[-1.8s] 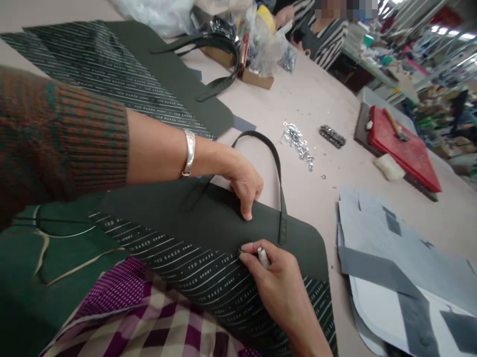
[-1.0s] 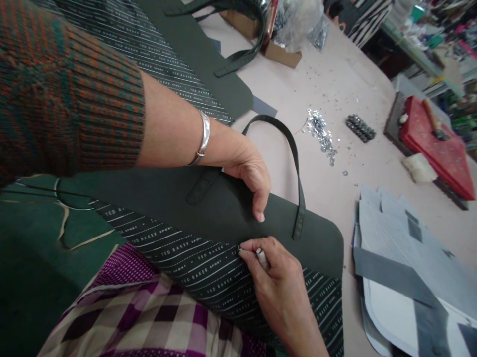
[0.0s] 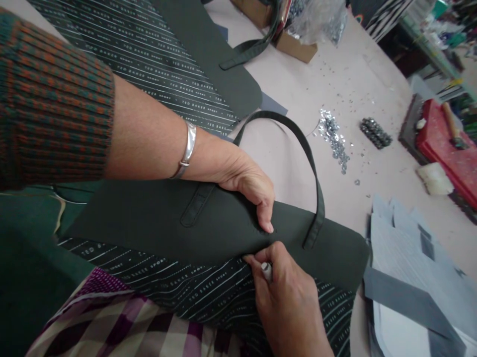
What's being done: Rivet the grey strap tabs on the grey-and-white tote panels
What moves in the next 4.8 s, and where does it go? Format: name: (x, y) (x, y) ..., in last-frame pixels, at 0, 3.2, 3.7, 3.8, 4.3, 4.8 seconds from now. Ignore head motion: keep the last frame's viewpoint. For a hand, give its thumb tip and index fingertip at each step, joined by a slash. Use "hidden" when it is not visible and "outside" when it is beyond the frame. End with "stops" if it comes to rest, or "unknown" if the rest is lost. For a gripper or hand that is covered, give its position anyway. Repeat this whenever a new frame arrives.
green tote panel with grey-and-white backing: (220, 263) hidden (219, 195) (219, 195) (208, 196) (206, 197)
white-wrapped hand tool: (267, 271) hidden hidden hidden hidden (364, 215)
right hand: (260, 255)/(257, 270) (341, 172)/(342, 176) (348, 173)/(351, 176) (343, 172)/(347, 176) (338, 171)/(342, 177) (340, 176)/(345, 182)

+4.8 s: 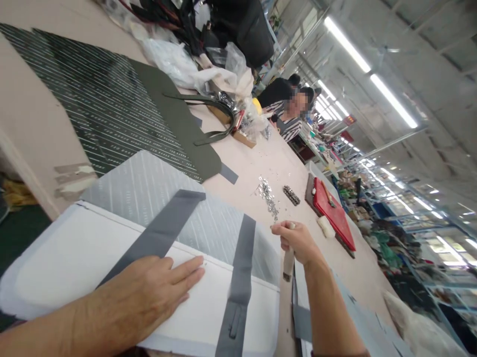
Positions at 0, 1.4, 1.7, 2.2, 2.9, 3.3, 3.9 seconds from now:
green tote panel with grey-and-white backing: (157, 250) (177, 251) (179, 250) (173, 248) (177, 250) (179, 247) (177, 250)
white-wrapped hand tool: (288, 258) (228, 257) (229, 256) (247, 269) (234, 263) (236, 268) (213, 266)
small metal washer: (272, 228) (209, 260) (208, 263) stops
left hand: (180, 286)/(203, 277) (186, 292)/(201, 275) (188, 294)/(200, 277) (186, 290)/(205, 273) (186, 289)/(204, 274) (186, 289)/(202, 276) (183, 293)/(194, 282)
right hand: (273, 228)/(277, 232) (211, 261)/(207, 265) (213, 257)/(212, 260) (284, 244)/(281, 249) (274, 241)/(266, 243) (281, 245)/(272, 246) (209, 242)/(196, 243)

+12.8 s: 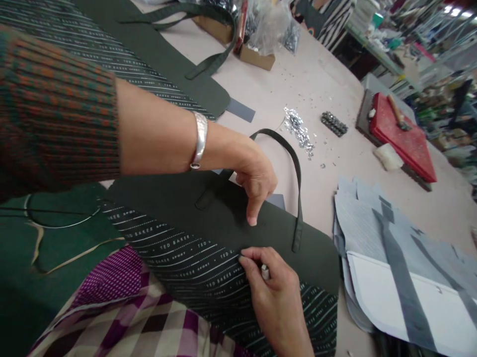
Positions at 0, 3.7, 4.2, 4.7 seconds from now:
white-wrapped hand tool: (265, 272) hidden hidden (307, 186)
small metal washer: hidden hidden (311, 154) (280, 160)
right hand: (248, 258)/(240, 262) (303, 160)/(308, 160) (305, 156)/(309, 159) (284, 156)/(284, 165)

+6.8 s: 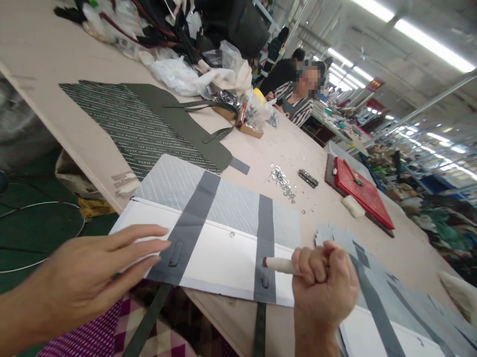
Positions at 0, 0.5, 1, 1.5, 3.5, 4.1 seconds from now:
green tote panel with grey-and-white backing: (212, 228) (207, 228) (205, 228) (202, 228) (202, 234) (206, 224)
white-wrapped hand tool: (291, 266) (267, 245) (257, 234) (254, 233) (230, 215) (272, 250)
right hand: (328, 245)/(315, 244) (299, 221)/(290, 232) (284, 213)/(279, 222) (280, 211)/(276, 219) (215, 197)/(213, 213) (243, 255)/(246, 266)

